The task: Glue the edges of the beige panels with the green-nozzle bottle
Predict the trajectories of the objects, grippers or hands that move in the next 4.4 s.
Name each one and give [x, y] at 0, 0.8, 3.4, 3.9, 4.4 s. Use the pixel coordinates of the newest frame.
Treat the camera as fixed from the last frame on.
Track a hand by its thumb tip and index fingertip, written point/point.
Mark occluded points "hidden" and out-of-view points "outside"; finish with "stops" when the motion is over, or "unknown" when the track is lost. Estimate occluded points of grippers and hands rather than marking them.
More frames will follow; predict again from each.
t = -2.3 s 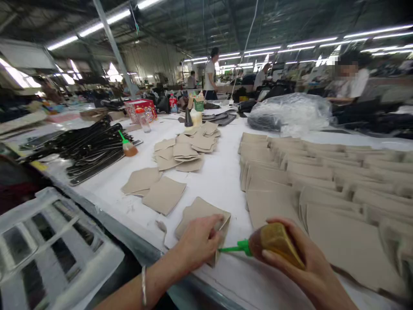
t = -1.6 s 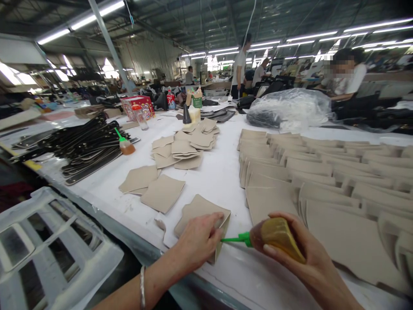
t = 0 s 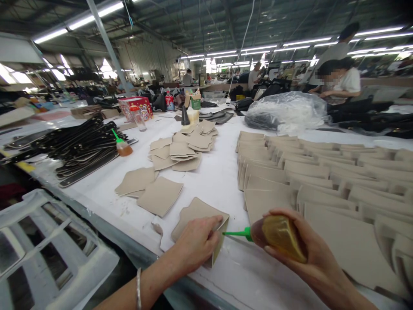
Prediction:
green-nozzle glue bottle: [275, 236] [273, 249] hidden hidden hidden
beige panel: [159, 195] [159, 195] [166, 193] [173, 201] [198, 229]
left hand: [215, 232]/[226, 220] [215, 233]/[224, 220] [175, 202]/[166, 190] [178, 212]/[185, 206] [206, 256]/[211, 240]
right hand: [268, 238]/[273, 214] [266, 252]/[272, 229] unknown

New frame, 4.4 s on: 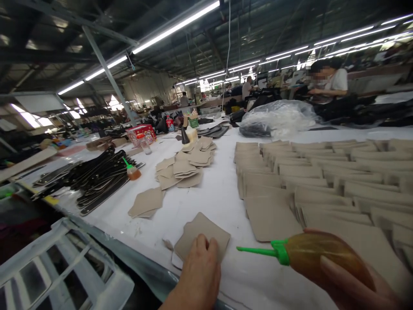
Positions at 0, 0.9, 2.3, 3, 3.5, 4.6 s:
green-nozzle glue bottle: hidden [273, 230] [256, 225] [256, 231] [256, 230] [257, 238]
beige panel: [201, 239] [196, 237] stops
left hand: [212, 265]/[216, 250] [209, 238]/[222, 227] [213, 241]/[223, 229] [211, 239]/[223, 230] [212, 241]/[222, 228] [212, 239]/[220, 225]

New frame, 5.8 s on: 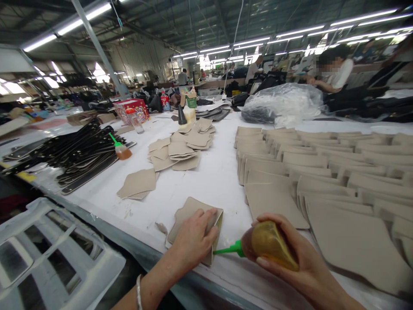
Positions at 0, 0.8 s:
green-nozzle glue bottle: [267, 245] [267, 222]
right hand: [258, 246]/[261, 219] [258, 229]/[264, 204]

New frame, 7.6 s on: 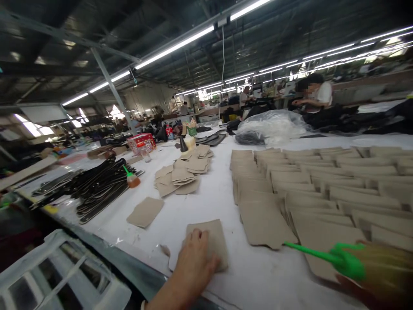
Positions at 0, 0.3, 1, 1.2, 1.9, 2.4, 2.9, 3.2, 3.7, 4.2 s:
green-nozzle glue bottle: hidden [324, 254] [292, 233] [268, 229] [243, 229] [247, 225] [248, 228] [247, 228] [245, 249] [248, 238]
beige panel: [206, 243] [205, 243] [199, 235] [196, 237] stops
left hand: [214, 257]/[211, 236] [221, 253]/[214, 236] [206, 237]/[211, 238] [209, 238]/[218, 230] [208, 240]/[217, 238] [209, 240]/[218, 233] [209, 240]/[219, 232] [209, 239]/[218, 230] [209, 240]/[216, 228] [209, 239]/[215, 227]

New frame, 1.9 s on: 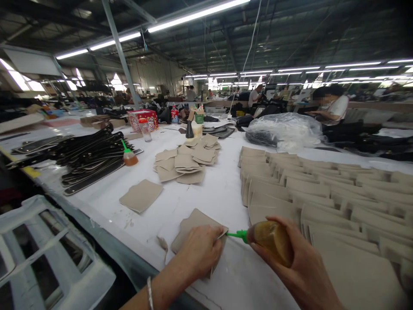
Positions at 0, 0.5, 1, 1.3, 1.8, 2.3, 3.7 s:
green-nozzle glue bottle: [268, 239] [271, 235] [271, 239] [270, 238] [268, 264] [270, 251] [272, 253]
left hand: [217, 241]/[225, 240] [217, 241]/[227, 234] [217, 241]/[228, 233] [217, 240]/[227, 230] [217, 241]/[224, 227] stops
right hand: [257, 240]/[268, 221] [260, 237]/[272, 220] [259, 238]/[271, 222] [261, 241]/[271, 226] [258, 260]/[262, 240] [262, 254]/[269, 235] [263, 260]/[271, 237]

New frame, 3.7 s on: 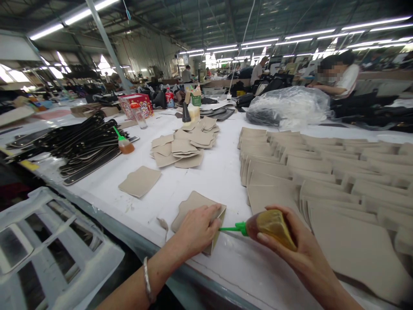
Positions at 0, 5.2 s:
beige panel: [140, 182] [132, 179]
left hand: [216, 219]/[222, 207] [152, 184]/[146, 183]

